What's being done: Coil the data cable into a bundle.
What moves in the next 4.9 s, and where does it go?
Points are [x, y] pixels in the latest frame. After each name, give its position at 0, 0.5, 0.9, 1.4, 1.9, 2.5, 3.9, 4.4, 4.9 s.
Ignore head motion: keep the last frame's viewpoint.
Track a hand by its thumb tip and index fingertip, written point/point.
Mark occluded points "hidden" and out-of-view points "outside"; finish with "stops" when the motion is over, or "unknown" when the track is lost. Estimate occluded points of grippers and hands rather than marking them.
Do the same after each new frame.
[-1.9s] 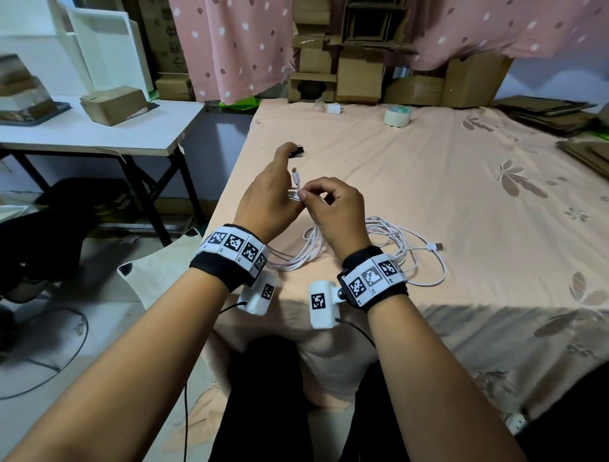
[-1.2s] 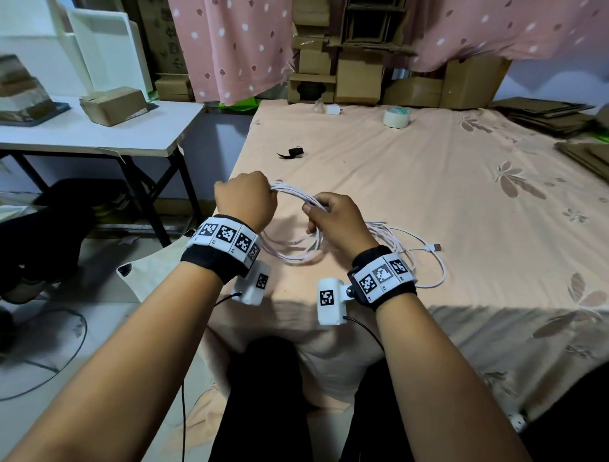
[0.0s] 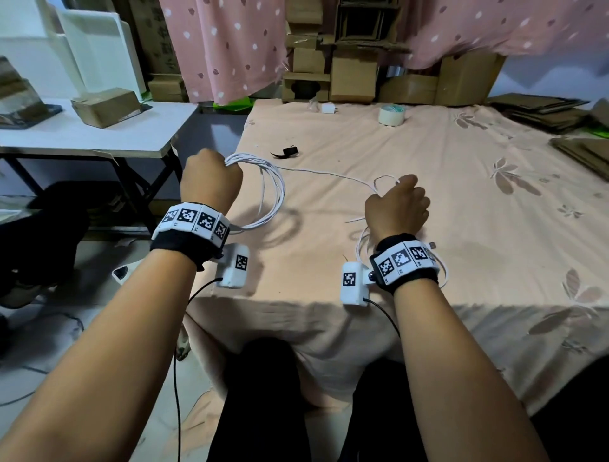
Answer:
white data cable: [255, 191] [287, 202] [287, 187] [293, 208] [303, 205] [307, 208] [293, 210] [292, 211] [286, 210]
left hand: [228, 169]/[224, 183] [270, 167]/[260, 186] [263, 165]/[255, 184] [284, 179]/[267, 196] [295, 180]/[291, 185] [302, 188]/[303, 164] [278, 189]/[276, 201] [279, 189]/[274, 198] [271, 187]/[269, 197]
right hand: [381, 204]/[396, 189] [295, 205]/[291, 180] [297, 194]/[297, 196] [302, 189]/[305, 196] [304, 172]/[303, 177] [320, 190]/[311, 196] [306, 197]/[309, 202] [307, 194]/[307, 198] [306, 202]/[304, 196]

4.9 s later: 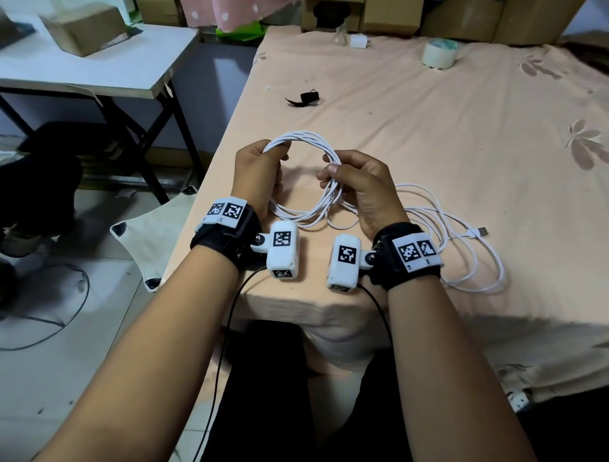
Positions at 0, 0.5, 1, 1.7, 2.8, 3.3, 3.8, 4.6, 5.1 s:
white data cable: [304, 178] [293, 168] [301, 177] [331, 187] [316, 172] [292, 150] [301, 150] [327, 167] [313, 155]
left hand: [285, 146]/[282, 160] [265, 140]/[263, 154] [285, 146]/[282, 163] [325, 159]/[330, 159] [308, 131]/[307, 147] [258, 129]/[268, 135] [269, 132]/[271, 143] [319, 140]/[307, 147] [298, 121]/[288, 135]
right hand: [330, 169]/[326, 161] [310, 196]/[310, 186] [326, 170]/[334, 159] [332, 161]/[339, 153] [323, 171]/[325, 169] [371, 145]/[372, 156] [382, 141]/[376, 124] [319, 181]/[320, 144] [334, 168]/[331, 173]

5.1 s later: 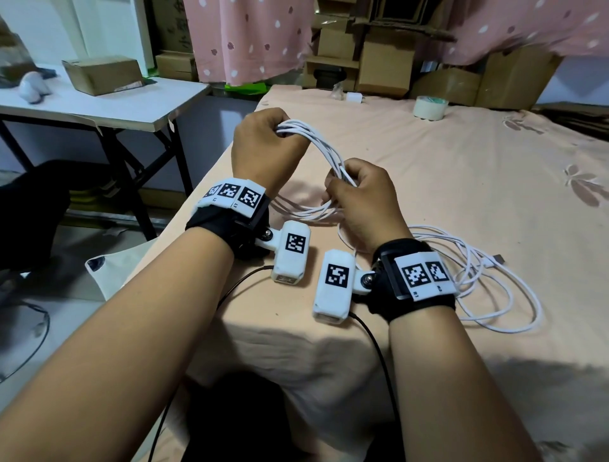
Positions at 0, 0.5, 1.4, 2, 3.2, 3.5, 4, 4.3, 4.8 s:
white data cable: [309, 170] [317, 183] [310, 172] [321, 184] [320, 198] [318, 198] [323, 186] [321, 187] [320, 177]
left hand: [295, 135]/[284, 148] [325, 161]/[318, 164] [288, 138]/[267, 155] [317, 151]/[297, 166] [330, 165]/[325, 97] [332, 162]/[324, 160] [325, 156]/[289, 168] [326, 156]/[320, 148] [304, 145]/[285, 156]
right hand: [332, 184]/[328, 189] [329, 174]/[324, 180] [344, 169]/[345, 189] [355, 143]/[330, 158] [335, 172]/[323, 154] [334, 169]/[315, 158] [311, 192]/[322, 148] [336, 171]/[331, 179] [336, 181]/[347, 191]

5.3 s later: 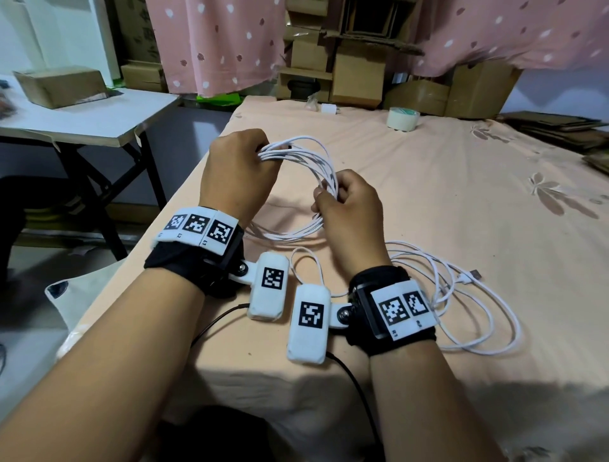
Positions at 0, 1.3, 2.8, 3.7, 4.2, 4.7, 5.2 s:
white data cable: [295, 189] [306, 194] [295, 208] [299, 204] [288, 187] [299, 191] [291, 199]
left hand: [275, 148]/[261, 169] [298, 171]/[294, 148] [295, 162]/[276, 176] [307, 182]/[294, 175] [279, 128]/[244, 168] [288, 159]/[274, 147] [292, 136]/[264, 179]
right hand: [320, 189]/[319, 193] [332, 183]/[316, 180] [305, 193]/[303, 206] [316, 201]/[299, 200] [297, 203]/[303, 212] [326, 176]/[314, 180] [306, 197]/[305, 209]

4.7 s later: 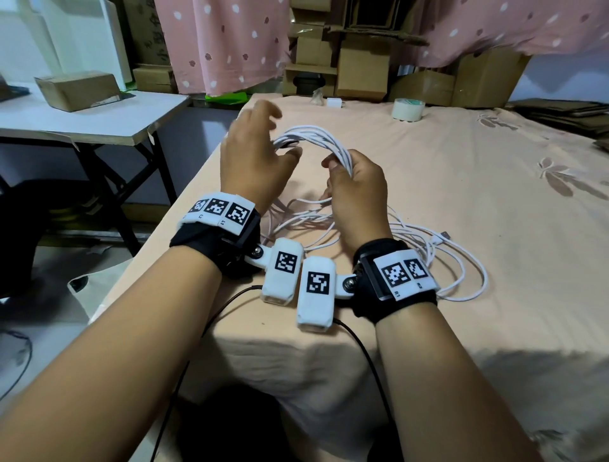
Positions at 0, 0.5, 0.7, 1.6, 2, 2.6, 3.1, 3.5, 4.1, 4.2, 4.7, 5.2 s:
white data cable: [306, 176] [299, 183] [298, 177] [310, 201] [314, 210] [307, 203] [290, 171] [292, 98] [283, 13] [270, 17] [196, 75] [280, 106]
white data cable: [435, 255] [435, 255] [435, 255] [435, 255] [435, 255] [435, 255] [369, 231] [434, 198] [404, 152] [390, 141] [440, 194] [481, 215]
left hand: [295, 145]/[281, 134] [299, 123]/[273, 164] [275, 115]/[275, 150] [306, 173]/[311, 96] [310, 177]/[346, 134] [299, 168]/[279, 179] [276, 127]/[249, 147] [279, 47]/[259, 68] outside outside [161, 12]/[149, 34] [253, 59]/[245, 69]
right hand: [332, 160]/[321, 164] [313, 181]/[312, 193] [311, 183]/[315, 196] [327, 196]/[324, 205] [329, 199]/[328, 204] [324, 185]/[321, 187] [316, 181]/[328, 187] [338, 117]/[346, 124] [369, 89]/[383, 66] [375, 98]/[386, 90] [509, 161]/[508, 159] [316, 152]/[313, 141]

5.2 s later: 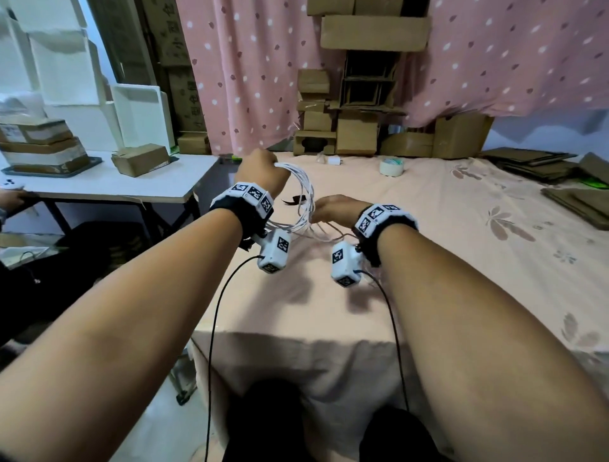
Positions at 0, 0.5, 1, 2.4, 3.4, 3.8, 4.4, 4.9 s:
white data cable: [293, 198] [292, 200] [289, 207] [297, 232] [290, 219] [297, 225] [297, 235] [315, 221]
white data cable: [411, 262] [439, 277] stops
left hand: [278, 175]/[273, 180] [271, 179]/[271, 182] [262, 187]/[260, 192] [285, 208]/[281, 211] [288, 199]/[275, 200] [277, 208]/[287, 206] [289, 210]/[278, 217] [304, 208]/[299, 213]
right hand: [315, 225]/[314, 215] [296, 206]/[302, 207] [332, 203]/[334, 218] [325, 216]/[320, 214] [343, 213]/[340, 215] [317, 223]/[310, 223] [298, 222]/[300, 214] [348, 225]/[344, 225]

